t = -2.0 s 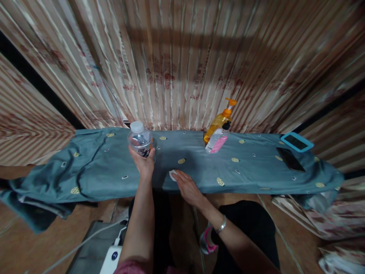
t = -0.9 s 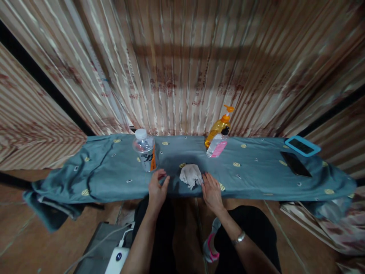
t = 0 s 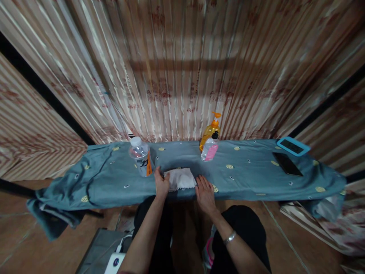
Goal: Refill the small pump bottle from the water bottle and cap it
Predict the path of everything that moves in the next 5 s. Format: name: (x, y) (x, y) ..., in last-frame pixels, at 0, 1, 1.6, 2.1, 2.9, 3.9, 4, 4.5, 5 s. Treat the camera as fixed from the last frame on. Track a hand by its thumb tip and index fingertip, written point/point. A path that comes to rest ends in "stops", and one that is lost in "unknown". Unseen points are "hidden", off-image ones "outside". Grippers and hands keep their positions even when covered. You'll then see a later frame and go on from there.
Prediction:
black smartphone: (287, 164) (285, 162) (285, 161) (254, 160) (181, 157) (188, 156) stops
left hand: (167, 173)/(160, 166) (176, 172)/(169, 162) (181, 171)/(173, 162) (189, 175)/(182, 165) (174, 154)/(182, 153) unknown
right hand: (197, 186)/(196, 178) (277, 168)/(301, 169) (280, 168)/(299, 171) unknown

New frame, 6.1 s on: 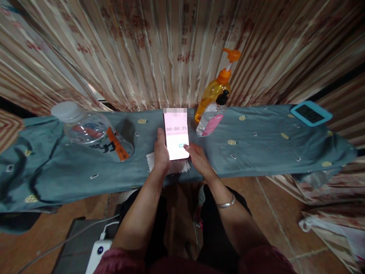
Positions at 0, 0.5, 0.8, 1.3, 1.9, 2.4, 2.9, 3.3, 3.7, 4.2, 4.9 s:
black smartphone: (177, 135) (178, 136) (186, 140) (194, 144) (194, 144) (194, 145) (184, 139) (185, 140) (185, 140) (185, 139) (178, 135)
right hand: (182, 144)/(177, 149) (192, 139)/(186, 143) (197, 135)/(191, 136) (205, 134)/(198, 138) (206, 134)/(201, 139) (205, 134)/(199, 140) (193, 143)/(186, 143) (192, 143)/(186, 142) (193, 143)/(188, 145) (194, 142)/(188, 145) (190, 146)/(184, 148)

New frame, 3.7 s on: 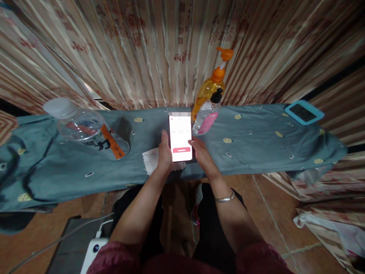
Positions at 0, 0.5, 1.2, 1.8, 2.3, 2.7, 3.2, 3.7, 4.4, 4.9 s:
black smartphone: (181, 138) (181, 137) (173, 133) (170, 133) (171, 133) (170, 132) (170, 133) (170, 132) (173, 133) (180, 135)
left hand: (163, 129)/(177, 131) (164, 129)/(177, 131) (156, 127)/(170, 128) (154, 126)/(167, 128) (153, 127)/(168, 127) (154, 126)/(167, 127) (153, 127)/(166, 127) (153, 127)/(166, 127) (154, 126)/(170, 129) (163, 127)/(176, 132)
right hand: (188, 140)/(183, 143) (189, 140)/(183, 143) (185, 143)/(179, 146) (182, 148)/(177, 150) (180, 149)/(176, 149) (177, 147)/(175, 149) (177, 147)/(174, 148) (178, 147)/(175, 149) (179, 145)/(175, 147) (175, 141)/(174, 140)

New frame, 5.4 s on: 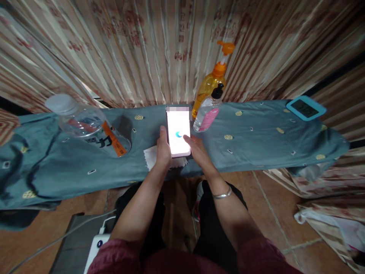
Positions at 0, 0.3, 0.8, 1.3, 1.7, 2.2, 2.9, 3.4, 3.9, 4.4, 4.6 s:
black smartphone: (179, 133) (179, 133) (179, 133) (180, 133) (180, 133) (180, 132) (185, 136) (192, 139) stops
left hand: (161, 126)/(175, 126) (161, 126)/(174, 126) (162, 126)/(174, 127) (163, 126)/(176, 127) (163, 126)/(176, 126) (163, 126)/(176, 126) (168, 127)/(180, 130) (177, 131)/(187, 134) stops
right hand: (182, 134)/(177, 137) (183, 134)/(178, 137) (184, 135)/(179, 137) (185, 134)/(179, 137) (185, 135)/(179, 136) (182, 139)/(178, 136) (193, 132)/(190, 135) (202, 127)/(198, 133) stops

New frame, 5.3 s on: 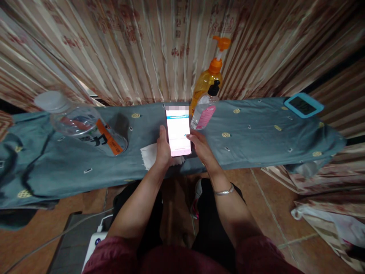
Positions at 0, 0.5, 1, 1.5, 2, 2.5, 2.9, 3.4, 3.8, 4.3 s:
black smartphone: (179, 132) (178, 132) (178, 132) (178, 131) (178, 132) (179, 132) (177, 130) (167, 125) (169, 127) (173, 129)
left hand: (161, 125)/(175, 125) (161, 124)/(175, 124) (161, 125)/(174, 125) (161, 125)/(176, 125) (161, 125)/(175, 125) (161, 125)/(175, 125) (159, 124)/(173, 124) (149, 120)/(162, 120) (149, 124)/(163, 122) (154, 125)/(167, 122)
right hand: (186, 135)/(183, 137) (186, 136)/(182, 137) (187, 135)/(182, 136) (186, 135)/(181, 137) (186, 135)/(183, 138) (185, 135)/(181, 136) (185, 134)/(180, 135) (179, 141)/(178, 142) (173, 135)/(174, 132) (174, 133)/(172, 130)

